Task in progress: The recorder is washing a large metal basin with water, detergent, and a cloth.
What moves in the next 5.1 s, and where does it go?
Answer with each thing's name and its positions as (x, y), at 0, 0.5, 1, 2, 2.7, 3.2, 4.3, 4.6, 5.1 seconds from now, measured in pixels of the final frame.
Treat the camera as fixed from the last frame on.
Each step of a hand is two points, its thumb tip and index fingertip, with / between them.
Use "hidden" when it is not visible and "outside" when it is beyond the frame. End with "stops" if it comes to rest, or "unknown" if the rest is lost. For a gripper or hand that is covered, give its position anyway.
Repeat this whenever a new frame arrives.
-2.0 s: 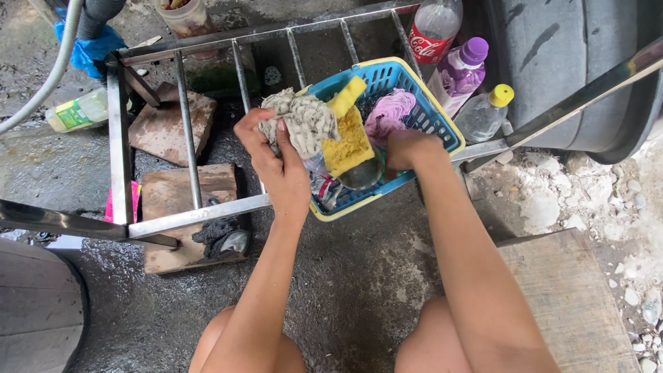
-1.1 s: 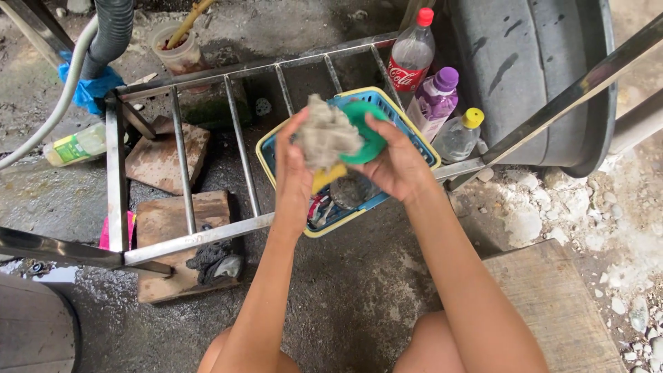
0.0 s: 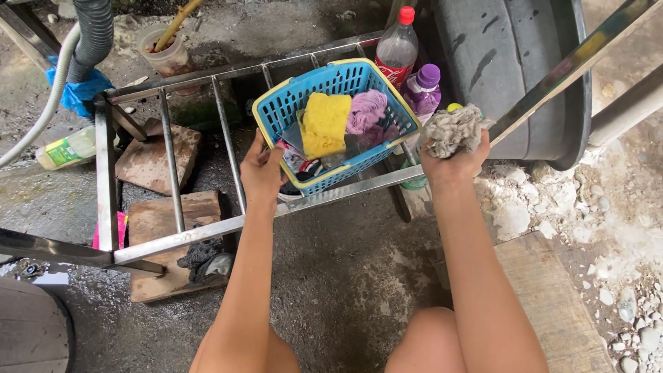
gray dishcloth: (455, 131) (418, 152) (334, 275) outside outside outside outside outside hidden
round green scouring pad: hidden hidden (405, 238) hidden outside outside outside outside outside
blue plastic basket with yellow rim: (337, 126) (332, 109) (332, 109) hidden hidden hidden hidden hidden hidden
left hand: (281, 149)/(261, 130) (304, 156)/(310, 136) (163, 228)/(201, 207) outside outside outside outside outside unknown
right hand: (482, 123)/(466, 108) (446, 140)/(425, 128) (390, 239)/(354, 234) unknown

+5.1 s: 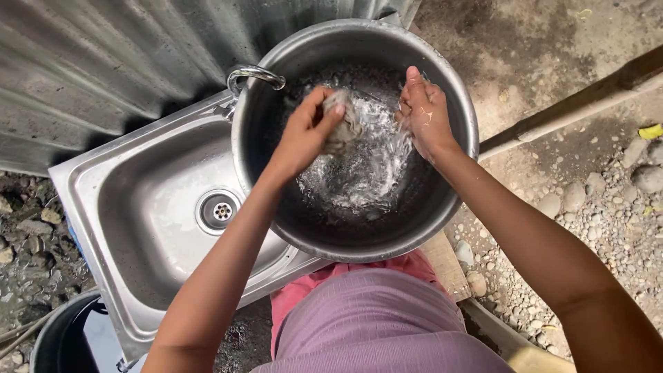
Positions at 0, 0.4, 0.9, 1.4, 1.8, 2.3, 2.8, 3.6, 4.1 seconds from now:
gray dishcloth: (341, 121) (350, 106) (350, 83) (344, 123) (331, 125) (349, 101) (330, 148) (335, 145) (317, 131)
round green scouring pad: (359, 126) (380, 139) (412, 80) (362, 139) (343, 161) (416, 92) (380, 199) (342, 178) (342, 178)
left hand: (342, 109)/(340, 107) (360, 99)/(359, 46) (311, 106)/(298, 72) (328, 155)/(321, 150) (339, 157)/(323, 152) (326, 107)/(329, 91) (322, 157)/(294, 145) (299, 171)/(304, 138) (298, 112)/(324, 123)
right hand: (408, 73)/(408, 101) (376, 106)/(360, 121) (381, 79)/(388, 54) (354, 154)/(363, 135) (343, 170)/(348, 143) (401, 102)/(405, 83) (367, 193)/(369, 177) (361, 122)/(348, 101) (296, 98)/(301, 117)

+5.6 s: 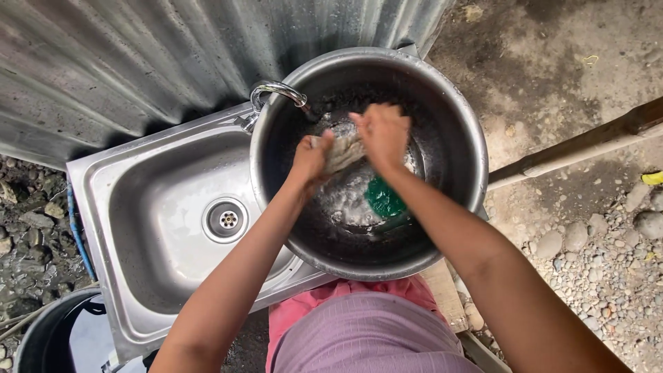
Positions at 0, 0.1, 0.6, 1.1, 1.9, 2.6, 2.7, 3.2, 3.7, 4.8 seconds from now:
gray dishcloth: (344, 151) (352, 156) (344, 136) (374, 115) (374, 99) (422, 97) (428, 100) (405, 126) (453, 53) (576, 193)
round green scouring pad: (385, 197) (385, 197) (385, 197) (385, 197) (385, 197) (399, 164) (396, 168) (436, 104) (481, 66) (560, 187)
large metal basin: (369, 164) (369, 164) (369, 164) (369, 164) (369, 164) (369, 164) (369, 164) (369, 164) (369, 164) (424, 182)
left hand: (323, 130)/(327, 142) (334, 150)/(319, 141) (358, 165)/(337, 122) (375, 89)/(374, 94) (355, 66)/(357, 66) (380, 174)/(396, 140) (369, 178)/(389, 151) (395, 113)/(394, 104) (281, 143)/(290, 133) (300, 172)/(296, 145)
right hand: (348, 117)/(364, 128) (364, 123)/(379, 116) (341, 113)/(345, 115) (394, 89)/(371, 110) (402, 68)/(386, 78) (448, 42)/(432, 83) (460, 44)/(441, 89) (415, 91)/(393, 82) (433, 33)/(436, 41) (528, 196)/(542, 182)

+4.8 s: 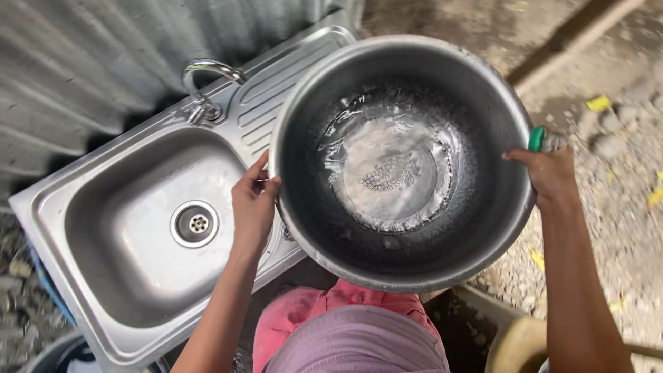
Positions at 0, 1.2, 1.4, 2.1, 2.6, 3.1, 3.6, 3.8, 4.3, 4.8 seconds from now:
gray dishcloth: (554, 143) hidden hidden hidden outside (593, 193) (510, 68) (452, 6) (296, 65) (295, 69)
round green scouring pad: (537, 140) outside outside outside (173, 190) (585, 163) (483, 83) (425, 32) (343, 65) (346, 66)
large metal basin: (404, 163) (96, 181) (104, 184) (138, 190) (122, 189) (409, 135) (369, 102) (359, 85) (364, 81) (364, 81)
chrome faucet handle: (191, 114) (191, 114) (191, 114) (191, 114) (191, 114) (191, 114) (191, 114) (191, 114) (191, 114) (231, 83)
left hand: (279, 179)/(269, 152) (216, 153)/(225, 138) (208, 162)/(220, 153) (207, 190)/(208, 182) (145, 232)/(124, 220) (274, 164)/(259, 135) (272, 140)/(257, 124) (261, 143)/(236, 125) (224, 93)/(219, 92) (213, 78)/(231, 91)
right hand: (509, 156)/(520, 139) (49, 295)/outside (76, 280)/(32, 274) (27, 238)/(94, 230) (167, 148)/(225, 160) (571, 137)/(561, 164) (463, 87)/(491, 78) (403, 61)/(427, 21) (308, 108)/(301, 64) (310, 108)/(303, 63)

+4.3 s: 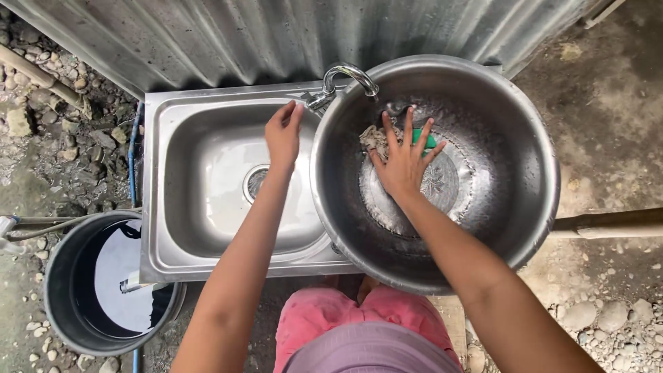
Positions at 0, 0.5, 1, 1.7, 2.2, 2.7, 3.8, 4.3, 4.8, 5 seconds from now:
gray dishcloth: (378, 141) (374, 147) (374, 147) (374, 147) (374, 147) (374, 147) (374, 147) (374, 147) (374, 147) (378, 189)
round green scouring pad: (423, 139) (415, 194) stops
left hand: (301, 106)/(297, 100) (299, 80)/(309, 98) (303, 110)/(298, 99) (420, 173)/(431, 147) (409, 174)/(421, 150) (410, 171)/(423, 149) (410, 169)/(423, 152) (410, 167)/(423, 152) (411, 162)/(420, 150) (405, 146)/(408, 140)
right hand: (369, 155)/(384, 115) (370, 157)/(386, 116) (369, 154)/(386, 113) (370, 159)/(383, 125) (363, 165)/(378, 126) (361, 172)/(380, 133) (365, 170)/(382, 130) (364, 170)/(382, 130) (365, 169)/(384, 138) (366, 198)/(371, 172)

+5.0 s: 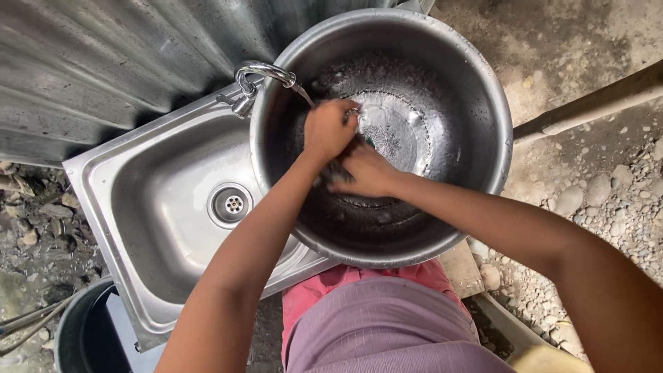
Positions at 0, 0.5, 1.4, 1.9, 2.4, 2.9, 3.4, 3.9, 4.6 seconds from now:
gray dishcloth: (334, 174) (346, 196) stops
left hand: (351, 120)/(353, 113) (315, 121)/(333, 116) (234, 114)/(235, 108) (239, 91)/(250, 97) (241, 96)/(253, 108) (245, 98)/(255, 106) (248, 94)/(259, 105) (242, 101)/(247, 105) (238, 102)/(245, 107)
right hand: (332, 186)/(330, 158) (361, 93)/(333, 101) (310, 184)/(318, 131) (304, 134)/(321, 90) (309, 133)/(322, 89) (307, 135)/(319, 92) (303, 136)/(317, 93) stops

